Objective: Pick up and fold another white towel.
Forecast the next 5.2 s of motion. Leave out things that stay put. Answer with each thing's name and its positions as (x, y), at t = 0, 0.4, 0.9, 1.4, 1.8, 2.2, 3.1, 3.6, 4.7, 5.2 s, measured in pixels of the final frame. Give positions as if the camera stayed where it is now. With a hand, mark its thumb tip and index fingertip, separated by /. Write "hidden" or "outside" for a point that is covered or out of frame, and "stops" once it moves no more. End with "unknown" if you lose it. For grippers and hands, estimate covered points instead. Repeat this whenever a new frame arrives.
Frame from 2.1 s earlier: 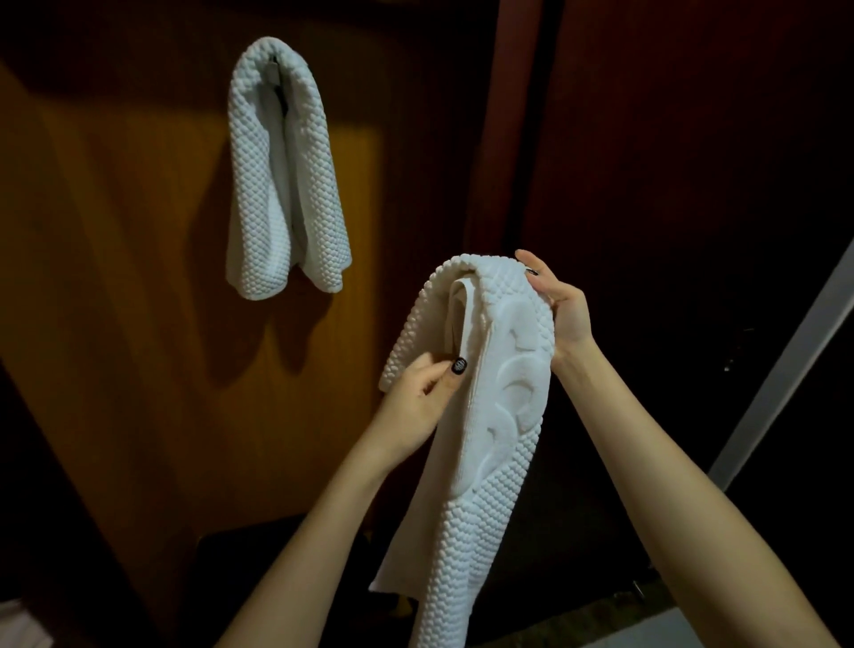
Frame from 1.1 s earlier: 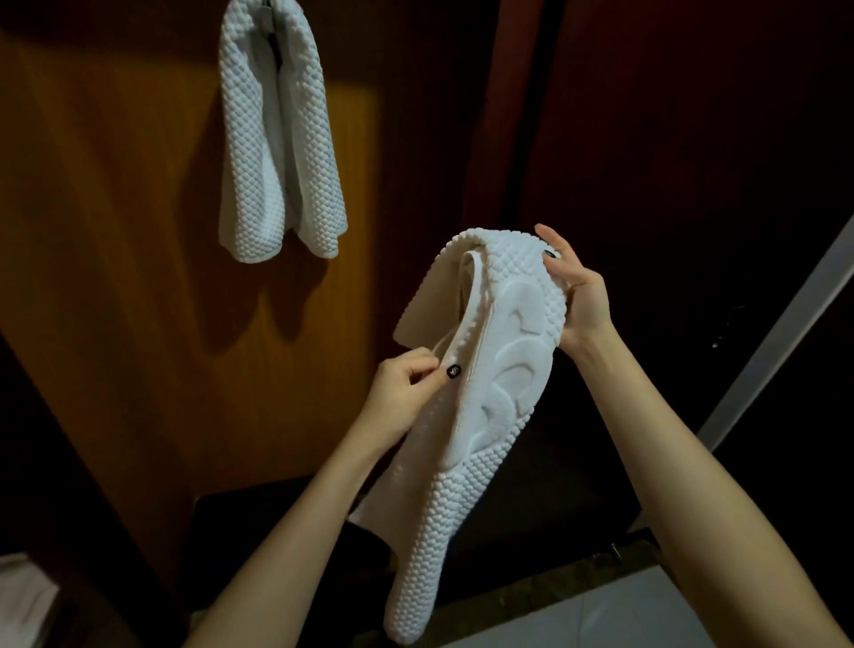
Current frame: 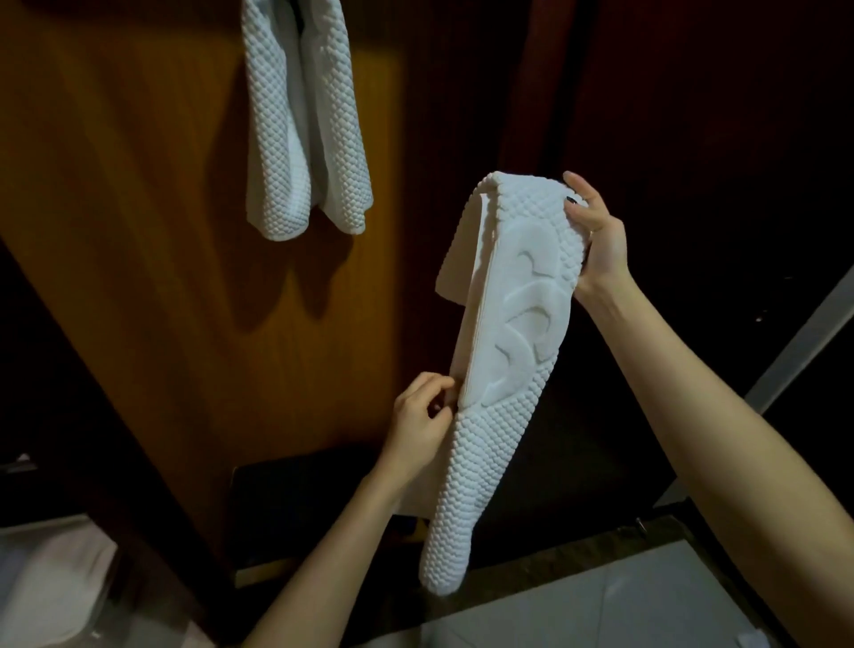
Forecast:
white textured towel with embossed logo: (504, 341) (501, 328) (512, 348) (521, 348) (537, 357) (545, 336) (489, 293) (354, 72) outside outside
left hand: (442, 404)/(456, 389) (452, 395)/(439, 369) (457, 407)/(445, 377) (458, 382)/(449, 366) (468, 404)/(485, 397) (512, 425)/(493, 421) (380, 356)/(392, 337) (227, 117)/(222, 87) outside (207, 19)/(216, 29)
right hand: (561, 209)/(562, 181) (564, 183)/(561, 153) (571, 182)/(570, 153) (611, 192)/(611, 168) (606, 196)/(610, 167) (603, 192)/(606, 165) (603, 191)/(620, 147) (499, 39)/outside outside outside/(381, 3)

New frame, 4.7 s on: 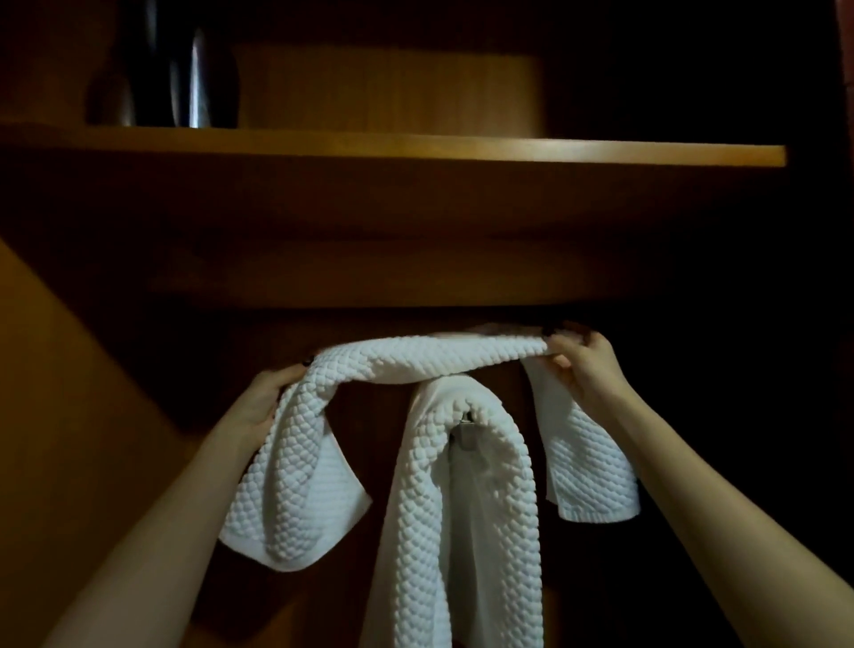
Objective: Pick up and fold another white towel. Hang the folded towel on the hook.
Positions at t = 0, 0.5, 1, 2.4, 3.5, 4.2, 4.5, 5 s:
white textured towel with embossed logo: (434, 354) (443, 367) (447, 368) (545, 524) (546, 624) (555, 634) (555, 634) hidden
left hand: (314, 371)/(323, 375) (351, 435)/(357, 435) (376, 435)/(397, 423) (342, 567)/(343, 508) outside/(362, 633) outside unknown
right hand: (545, 345)/(545, 337) (538, 398)/(538, 395) (526, 419)/(504, 407) (551, 550)/(551, 476) (560, 635)/(539, 568) unknown

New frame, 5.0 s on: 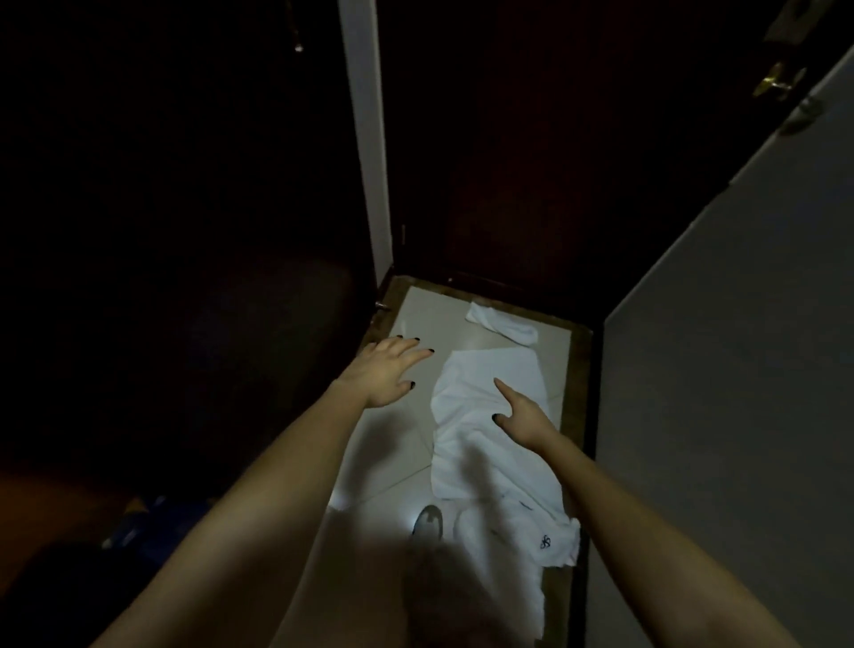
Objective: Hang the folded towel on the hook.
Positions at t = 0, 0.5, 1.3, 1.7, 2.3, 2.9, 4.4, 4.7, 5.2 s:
small white towel with red flower: (502, 323) (502, 323) (502, 323) (495, 320) (498, 286) (502, 177) outside outside hidden
left hand: (412, 380)/(428, 343) (474, 293)/(491, 274) (476, 310)/(487, 298) (472, 325)/(479, 317) (495, 273)/(495, 273) (484, 149)/(490, 146) outside unknown
right hand: (495, 415)/(499, 378) (527, 318)/(544, 305) (495, 324)/(504, 318) (495, 330)/(498, 330) (513, 285)/(515, 281) (525, 182)/(519, 182) outside outside unknown

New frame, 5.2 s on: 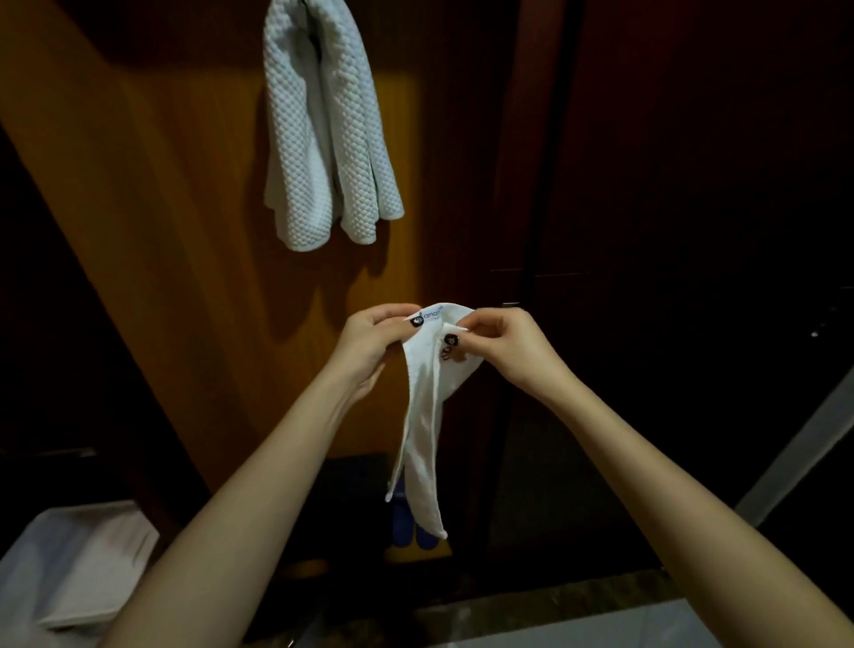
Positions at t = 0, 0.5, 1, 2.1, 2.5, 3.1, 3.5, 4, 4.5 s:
small white towel with red flower: (427, 394) (435, 406) (432, 398) (443, 358) (407, 366) (444, 398) (461, 403) (421, 405) (422, 413)
left hand: (417, 330)/(421, 314) (418, 313)/(421, 303) (418, 330)/(421, 308) (368, 298)/(364, 287) (368, 301)/(360, 288) (382, 326)/(391, 302) (416, 339)/(421, 338) (431, 337)/(407, 332) (420, 314)/(406, 315)
right hand: (448, 336)/(446, 338) (433, 311)/(442, 319) (423, 315)/(437, 320) (465, 280)/(486, 289) (457, 298)/(458, 294) (460, 302)/(468, 308) (452, 322)/(455, 323) (443, 330)/(438, 326) (433, 317)/(433, 321)

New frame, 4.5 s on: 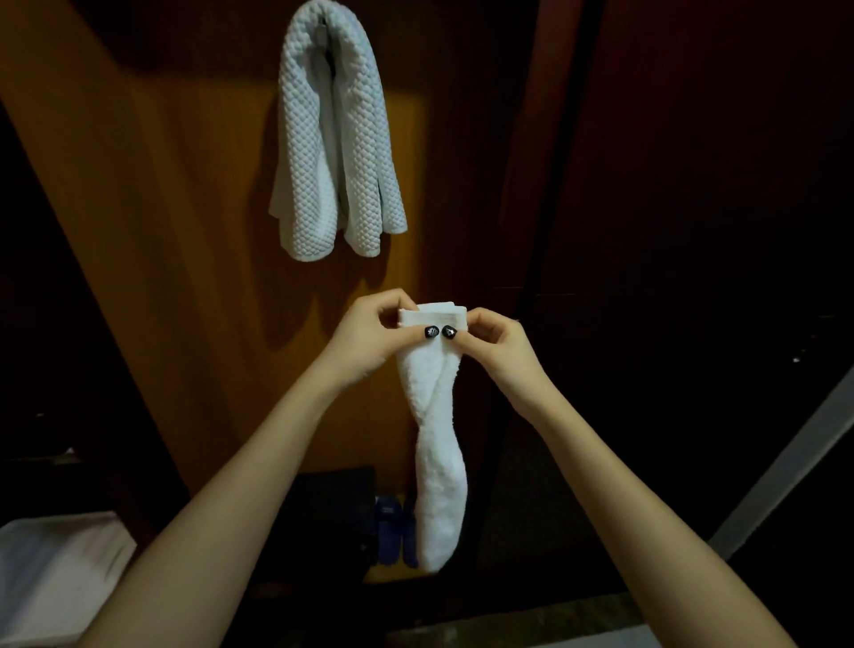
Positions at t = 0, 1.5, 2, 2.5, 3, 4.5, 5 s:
small white towel with red flower: (435, 428) (476, 342) (463, 422) (467, 406) (488, 402) (460, 414) (449, 397)
left hand: (434, 329)/(420, 330) (444, 377)/(429, 368) (467, 326)/(469, 316) (461, 302)/(472, 300) (485, 337)/(490, 307) (487, 362)/(486, 353) (434, 295)/(445, 292)
right hand: (445, 332)/(445, 337) (523, 267)/(517, 272) (479, 331)/(480, 330) (487, 315)/(486, 318) (500, 294)/(511, 312) (511, 324)/(506, 333) (514, 339)/(516, 342)

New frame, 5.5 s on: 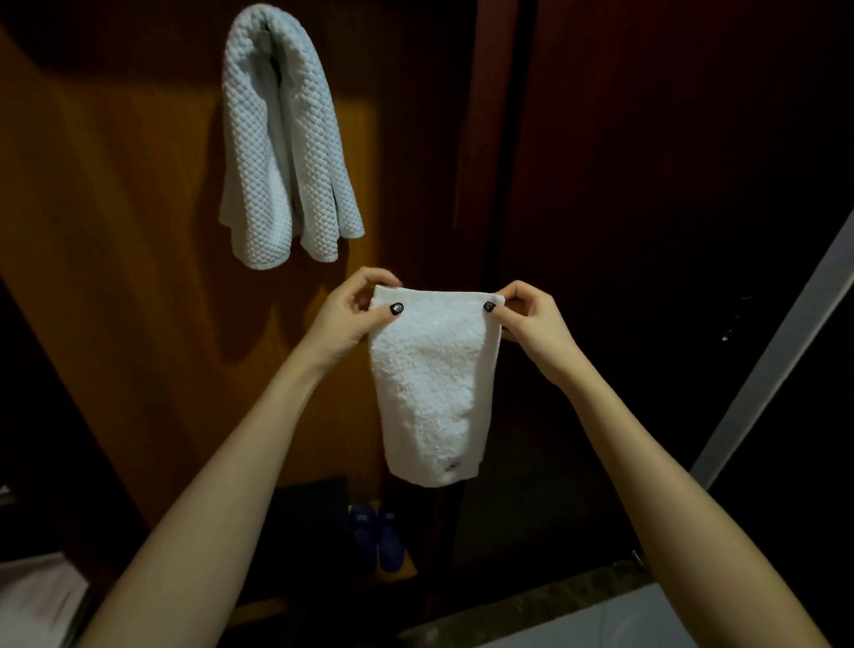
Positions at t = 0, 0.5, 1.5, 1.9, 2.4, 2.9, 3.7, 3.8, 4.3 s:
small white towel with red flower: (435, 383) (440, 378) (424, 395) (427, 386) (453, 392) (435, 359) (441, 287) (433, 292) (445, 303)
left hand: (402, 308)/(398, 289) (400, 313)/(392, 286) (403, 328)/(411, 314) (394, 313)/(393, 302) (443, 314)/(433, 261) (448, 250)/(445, 215) (416, 254)/(421, 215) (407, 256)/(407, 218) (394, 278)/(368, 247)
right hand: (485, 303)/(488, 311) (486, 297)/(477, 290) (445, 337)/(439, 319) (439, 334)/(425, 317) (466, 307)/(467, 311) (457, 324)/(458, 333) (464, 347)/(482, 375) (463, 338)/(458, 371) (515, 342)/(513, 321)

